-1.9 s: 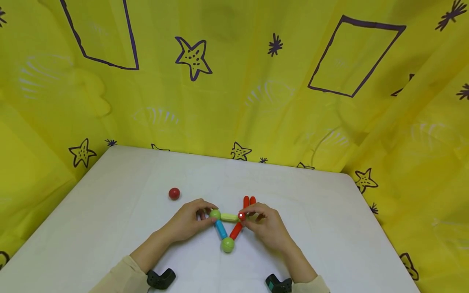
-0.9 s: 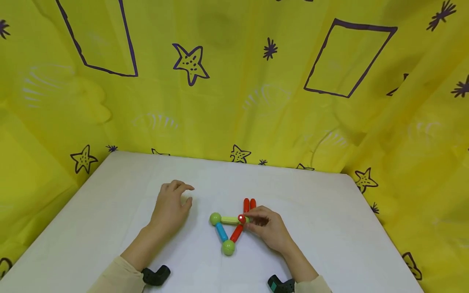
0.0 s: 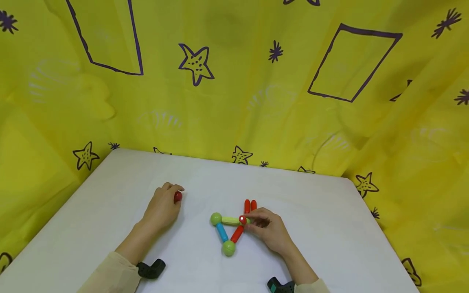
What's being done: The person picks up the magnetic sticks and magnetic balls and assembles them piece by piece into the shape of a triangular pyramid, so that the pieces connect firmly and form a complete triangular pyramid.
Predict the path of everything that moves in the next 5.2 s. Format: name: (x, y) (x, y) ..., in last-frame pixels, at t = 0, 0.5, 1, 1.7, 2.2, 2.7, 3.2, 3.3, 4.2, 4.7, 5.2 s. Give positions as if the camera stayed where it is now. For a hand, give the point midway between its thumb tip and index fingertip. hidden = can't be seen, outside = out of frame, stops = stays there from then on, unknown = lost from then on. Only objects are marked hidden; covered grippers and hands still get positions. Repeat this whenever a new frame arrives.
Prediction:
triangular frame of magnetic sticks and green balls: (229, 231) (229, 231) (229, 231) (229, 231) (231, 234) (231, 241) (223, 236) stops
red magnetic ball: (178, 196) (183, 195) (207, 202) (236, 213) (239, 216) (239, 223) (231, 216) stops
red magnetic stick: (254, 206) (254, 206) (254, 206) (254, 206) (254, 206) (254, 206) (254, 206) (254, 206) (258, 209) (250, 212) (245, 220)
left hand: (184, 196) (189, 196) (212, 204) (244, 216) (248, 221) (248, 226) (242, 220) (241, 219) stops
right hand: (248, 223) (248, 224) (248, 223) (248, 222) (248, 221) (244, 223) (254, 214) (255, 214) (263, 211) (252, 215) (246, 225)

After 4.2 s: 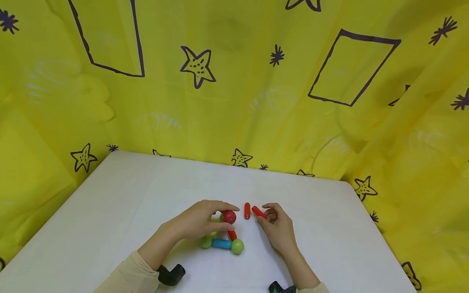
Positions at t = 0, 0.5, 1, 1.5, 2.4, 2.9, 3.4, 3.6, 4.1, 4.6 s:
red magnetic stick: (259, 212) (251, 215) (245, 223) (239, 232) (234, 232) stops
left hand: (239, 220) (239, 220) (239, 220) (239, 221) (240, 221) (228, 217) (227, 216) (227, 216) stops
right hand: (263, 214) (252, 218) (246, 228) (240, 235) (236, 237) (242, 228) (251, 218) (248, 218) (256, 220) (261, 213)

